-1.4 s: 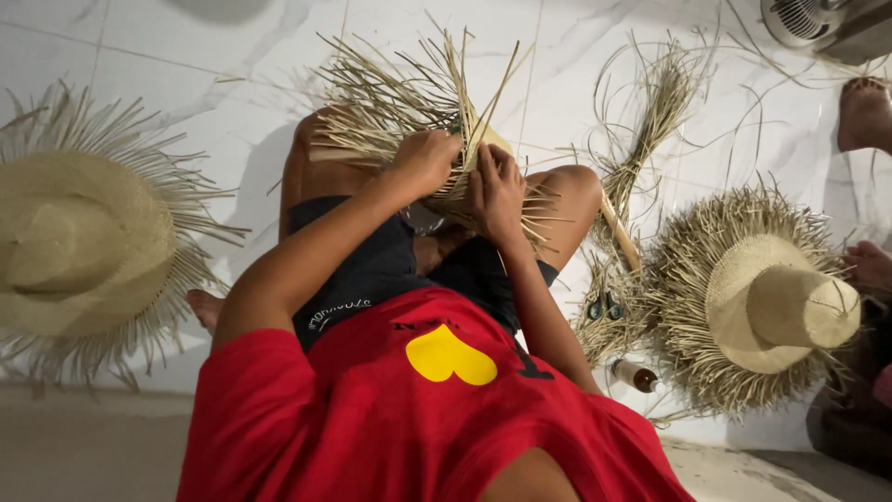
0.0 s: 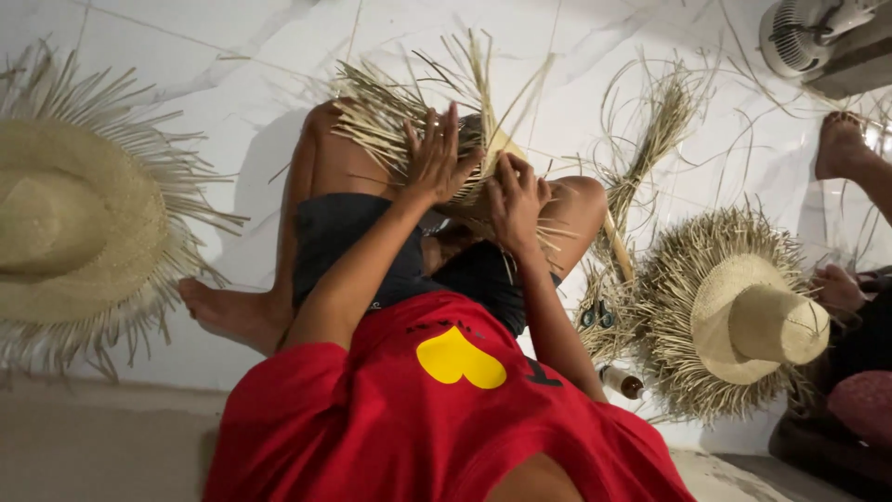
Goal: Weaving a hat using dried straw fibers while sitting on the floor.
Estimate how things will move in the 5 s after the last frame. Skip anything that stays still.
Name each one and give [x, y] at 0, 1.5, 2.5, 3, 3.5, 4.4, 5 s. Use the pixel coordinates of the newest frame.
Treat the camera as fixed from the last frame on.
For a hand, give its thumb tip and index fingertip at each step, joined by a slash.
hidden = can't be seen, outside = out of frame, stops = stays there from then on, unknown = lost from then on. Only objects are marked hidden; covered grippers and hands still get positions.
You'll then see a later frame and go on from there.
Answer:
partly woven straw hat: [467, 165] [483, 173] [504, 157] [502, 161] [517, 160] [507, 164] [513, 168]
left hand: [484, 152]/[454, 104] [484, 154]/[465, 154] [505, 180]/[505, 171] [504, 168]/[504, 142] [511, 174]/[511, 171] [509, 165]/[512, 160] [501, 170]/[507, 162]
right hand: [486, 181]/[500, 150] [498, 85]/[504, 75] [511, 172]/[519, 168] [504, 174]/[513, 177] [515, 183]/[524, 175] [506, 167]/[515, 162] [601, 160]/[606, 156]

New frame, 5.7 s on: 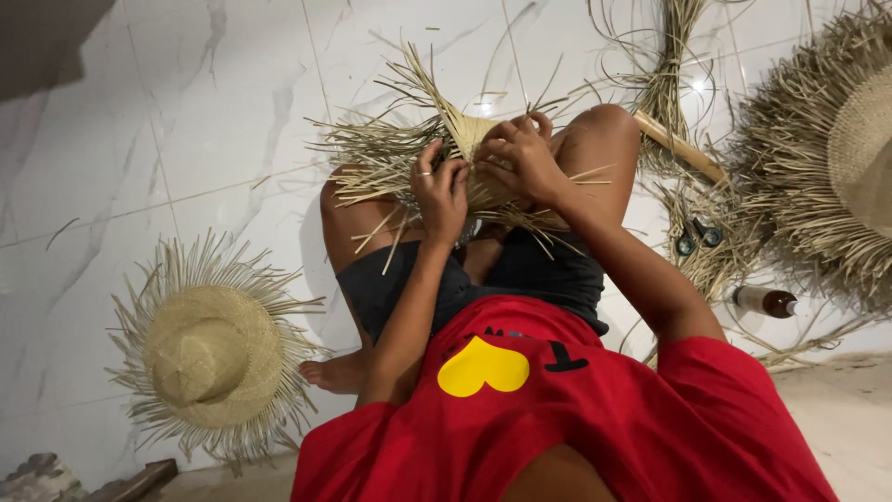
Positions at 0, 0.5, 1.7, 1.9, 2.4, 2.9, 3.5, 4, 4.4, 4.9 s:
left hand: [467, 165]/[465, 167] [461, 162]/[461, 163] [460, 161]/[460, 155] [464, 159]/[458, 156] [463, 155]/[459, 151] [459, 153]/[445, 129] [466, 147]/[460, 145] [463, 150]/[462, 147] [462, 148]/[449, 131] [464, 147]/[463, 144]
right hand: [475, 168]/[481, 160] [470, 157]/[477, 151] [475, 155]/[477, 141] [478, 156]/[477, 149] [472, 154]/[477, 149] [609, 100]/[624, 95] [474, 151]/[483, 141] [473, 144]/[480, 143] [563, 104]/[559, 98] [503, 130]/[503, 127]

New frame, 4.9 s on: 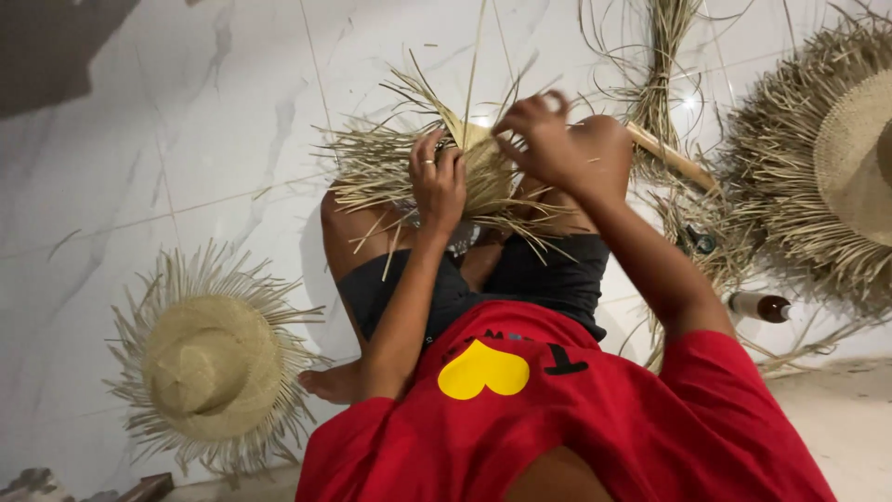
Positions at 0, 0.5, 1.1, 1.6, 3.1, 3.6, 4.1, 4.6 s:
left hand: [461, 158]/[460, 154] [469, 159]/[464, 156] [457, 155]/[446, 136] [459, 152]/[457, 152] [458, 149]/[449, 127] [465, 145]/[462, 140] [459, 141]/[457, 140] [456, 140]/[450, 119]
right hand: [498, 141]/[499, 137] [471, 146]/[475, 139] [503, 129]/[517, 116] [531, 120]/[534, 116] [637, 90]/[644, 89] [474, 142]/[475, 134] [461, 136]/[474, 129] [600, 90]/[611, 89]

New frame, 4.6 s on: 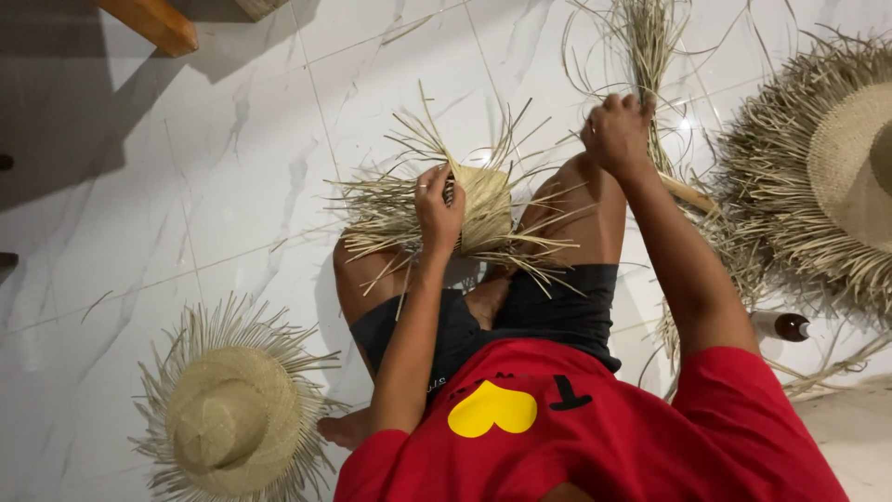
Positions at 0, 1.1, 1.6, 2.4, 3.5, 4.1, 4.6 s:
left hand: [454, 183]/[447, 164] [456, 182]/[459, 182] [456, 182]/[445, 171] [464, 184]/[460, 180] [457, 181]/[450, 174] [461, 177]/[461, 174] [458, 182]/[457, 178]
right hand: [588, 124]/[599, 122] [457, 172]/[472, 170] [544, 141]/[548, 147] [467, 173]/[471, 166] [493, 154]/[496, 148] [493, 157]/[489, 160] [462, 167]/[469, 164]

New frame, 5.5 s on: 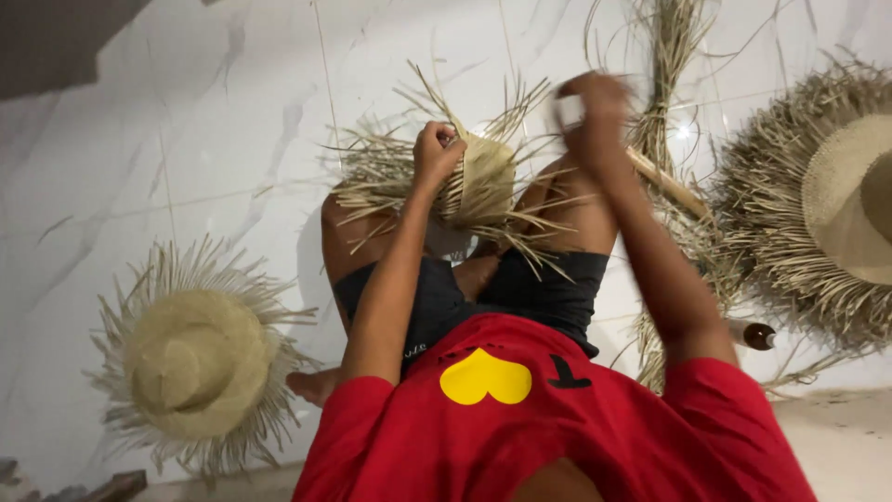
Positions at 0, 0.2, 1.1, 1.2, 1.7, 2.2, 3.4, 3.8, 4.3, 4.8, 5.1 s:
left hand: [461, 143]/[452, 137] [467, 147]/[458, 140] [447, 154]/[447, 148] [446, 152]/[445, 151] [443, 153]/[444, 159] [409, 183]/[412, 183] [425, 193]/[418, 202] [434, 204]/[429, 209] [445, 187]/[443, 188] [430, 195]/[429, 198] [428, 205]/[426, 210]
right hand: [559, 101]/[559, 96] [469, 147]/[470, 137] stops

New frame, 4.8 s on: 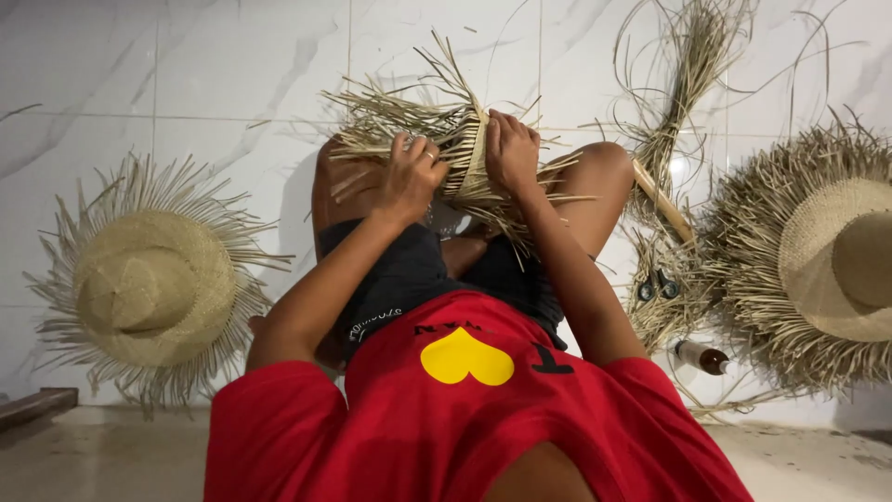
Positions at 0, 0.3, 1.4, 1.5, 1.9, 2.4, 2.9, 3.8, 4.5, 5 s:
partly woven straw hat: [468, 159] [468, 159] [464, 161] [466, 158] [467, 166] [471, 179] [458, 177] [452, 181] stops
left hand: [440, 166]/[438, 169] [433, 176]/[429, 181] [389, 139]/[383, 114] [410, 92]/[436, 45] [493, 108]/[449, 95] [482, 152]/[458, 123] [479, 205]/[446, 140] [426, 162]/[434, 141] [431, 157]/[428, 162] [379, 140]/[387, 131]
right hand: [489, 123]/[487, 111] [490, 121]/[488, 110] [486, 125]/[481, 115] [490, 119]/[489, 108] [495, 123]/[505, 138] [512, 156]/[508, 169] [490, 165]/[509, 156] [443, 142]/[458, 131] [483, 138]/[485, 136] [483, 138]/[486, 137]

